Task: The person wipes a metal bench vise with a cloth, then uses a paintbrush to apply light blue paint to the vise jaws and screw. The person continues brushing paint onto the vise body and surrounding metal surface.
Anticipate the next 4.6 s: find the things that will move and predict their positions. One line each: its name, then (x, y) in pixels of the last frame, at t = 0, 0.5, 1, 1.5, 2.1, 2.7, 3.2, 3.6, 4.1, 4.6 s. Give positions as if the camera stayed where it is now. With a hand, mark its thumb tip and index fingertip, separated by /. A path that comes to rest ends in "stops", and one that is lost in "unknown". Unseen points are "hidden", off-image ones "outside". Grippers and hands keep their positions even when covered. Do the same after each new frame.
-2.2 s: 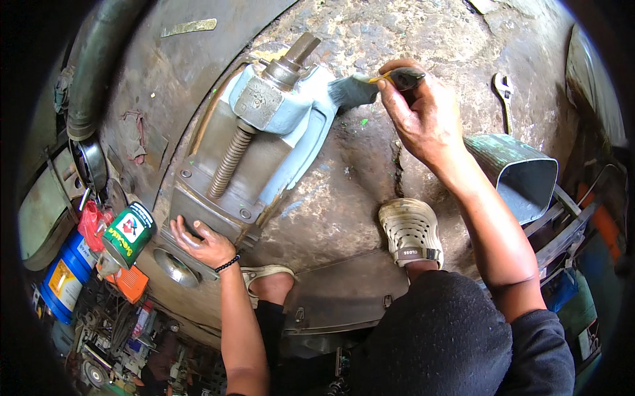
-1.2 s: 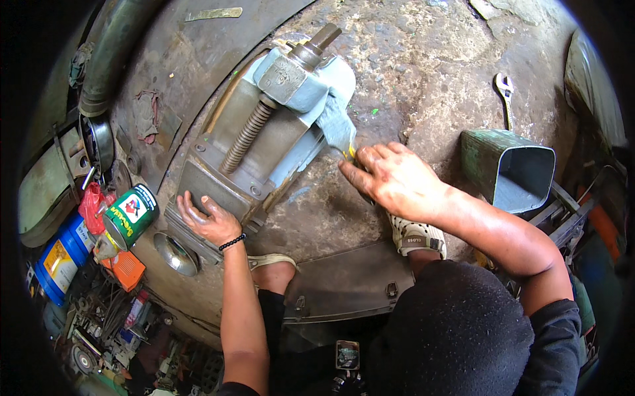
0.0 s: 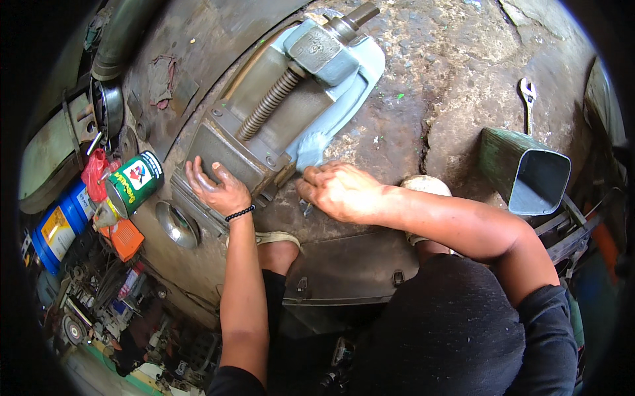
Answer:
paintbrush with yellow and black handle: (310, 160) (345, 138) (298, 186) (379, 165) (415, 111) (361, 138) (374, 128) (362, 138) (356, 160) (344, 144)
right hand: (315, 197)/(309, 185) (356, 176)/(346, 161) (327, 210)/(308, 205) (389, 197)/(383, 182) (421, 133)/(418, 113) (364, 151)/(359, 136) (378, 140)/(378, 124) (366, 154)/(363, 137) (366, 173)/(360, 157) (348, 165)/(347, 151)

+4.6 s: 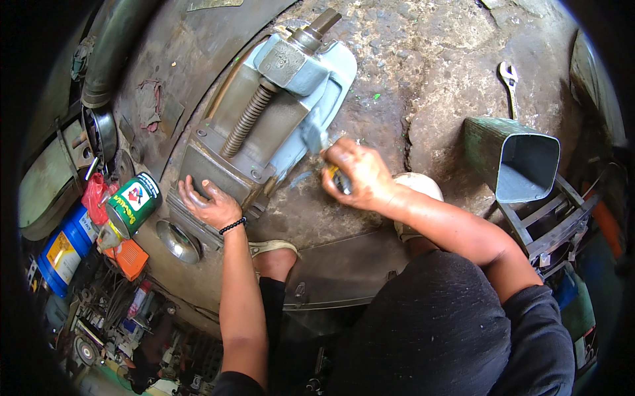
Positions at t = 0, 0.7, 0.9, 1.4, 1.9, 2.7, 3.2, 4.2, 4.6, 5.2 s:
paintbrush with yellow and black handle: (323, 150) (299, 174) (321, 188) (394, 46) (387, 70) (603, 116) (546, 46) (341, 2) (353, 28) (343, 10)
left hand: (204, 178)/(190, 178) (205, 178)/(191, 177) (205, 179)/(190, 177) (204, 179)/(189, 178) (204, 179)/(190, 178) (213, 170)/(194, 166) (207, 172)/(190, 169) (205, 186)/(186, 187) stops
right hand: (329, 170)/(327, 157) (306, 188)/(305, 175) (328, 199)/(324, 188) (396, 46)/(396, 41) (386, 67)/(386, 63) unknown

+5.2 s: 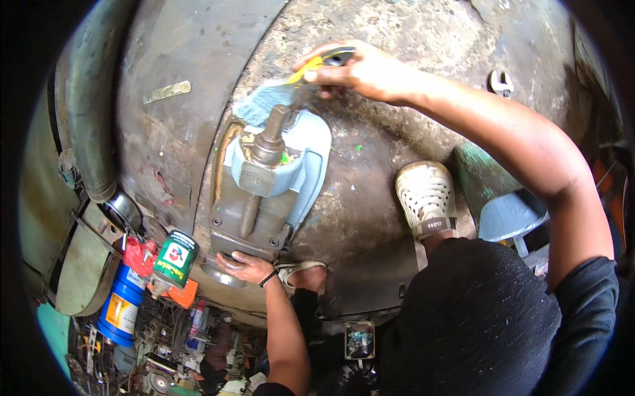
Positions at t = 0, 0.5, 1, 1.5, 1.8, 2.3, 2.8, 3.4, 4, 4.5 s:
paintbrush with yellow and black handle: (291, 82) (316, 105) (300, 73) (342, 119) (320, 88) (304, 96) (319, 108) (329, 121) (330, 132) (326, 134)
right hand: (304, 77)/(295, 72) (325, 104)/(318, 95) (309, 67)/(301, 63) (349, 102)/(346, 106) (334, 74)/(333, 84) (318, 85)/(312, 96) (331, 97)/(324, 105) (342, 106)/(338, 118) (337, 108)/(337, 126) (330, 103)/(335, 127)

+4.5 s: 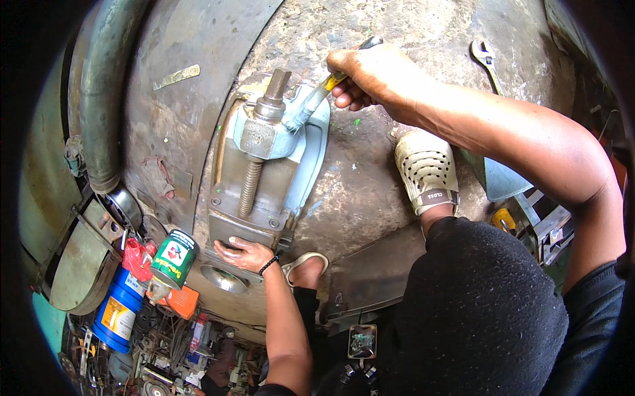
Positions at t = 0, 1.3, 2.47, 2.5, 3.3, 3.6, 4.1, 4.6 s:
paintbrush with yellow and black handle: (323, 89) outside (245, 60) (243, 62) (237, 65) (218, 70) (227, 69) (212, 79)
left hand: (230, 237)/(216, 241) (231, 238)/(217, 242) (237, 243)/(224, 248) (237, 244)/(224, 248) (237, 244)/(222, 252) stops
right hand: (326, 60)/(331, 83) outside (231, 52)/(261, 46) (228, 54)/(259, 48) (207, 55)/(239, 53) (193, 64)/(219, 62) (204, 60)/(230, 51) (189, 75)/(216, 67)

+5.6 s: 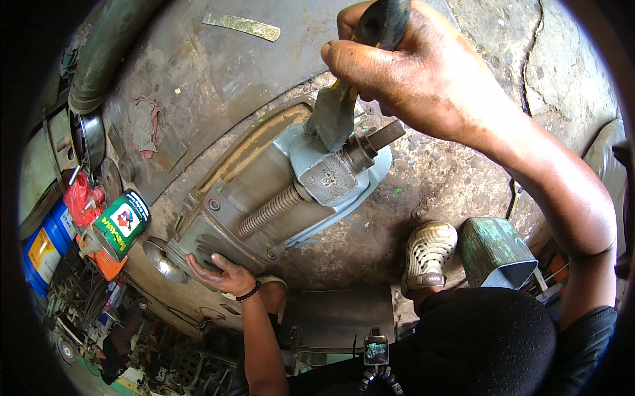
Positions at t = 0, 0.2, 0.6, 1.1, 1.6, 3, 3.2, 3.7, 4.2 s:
paintbrush with yellow and black handle: (346, 89) (350, 85) (417, 29) (408, 123) (376, 133) (437, 222) (424, 212) (425, 219) (417, 221)
right hand: (332, 51)/(377, 86) (334, 44)/(376, 85) outside/(443, 4) (421, 136)/(428, 116) (360, 130)/(375, 124) (452, 243)/(459, 234) (436, 238)/(439, 226) (439, 253)/(448, 250) (435, 300)/(446, 248)

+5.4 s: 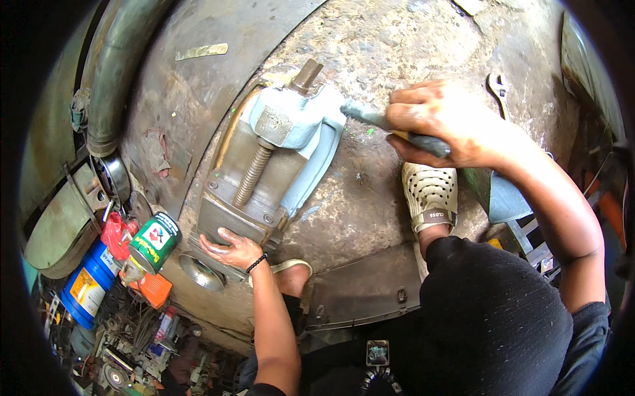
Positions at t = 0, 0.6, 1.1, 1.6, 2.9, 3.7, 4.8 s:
paintbrush with yellow and black handle: (389, 125) (366, 109) (355, 97) (360, 114) (519, 155) hidden hidden
left hand: (219, 228)/(202, 235) (218, 229)/(203, 235) (218, 229)/(203, 235) (219, 228)/(204, 234) (236, 303)/(226, 300) outside outside
right hand: (397, 141)/(385, 120) (370, 116)/(372, 100) (354, 110)/(354, 90) (360, 119)/(365, 111) (528, 153)/(527, 155) unknown

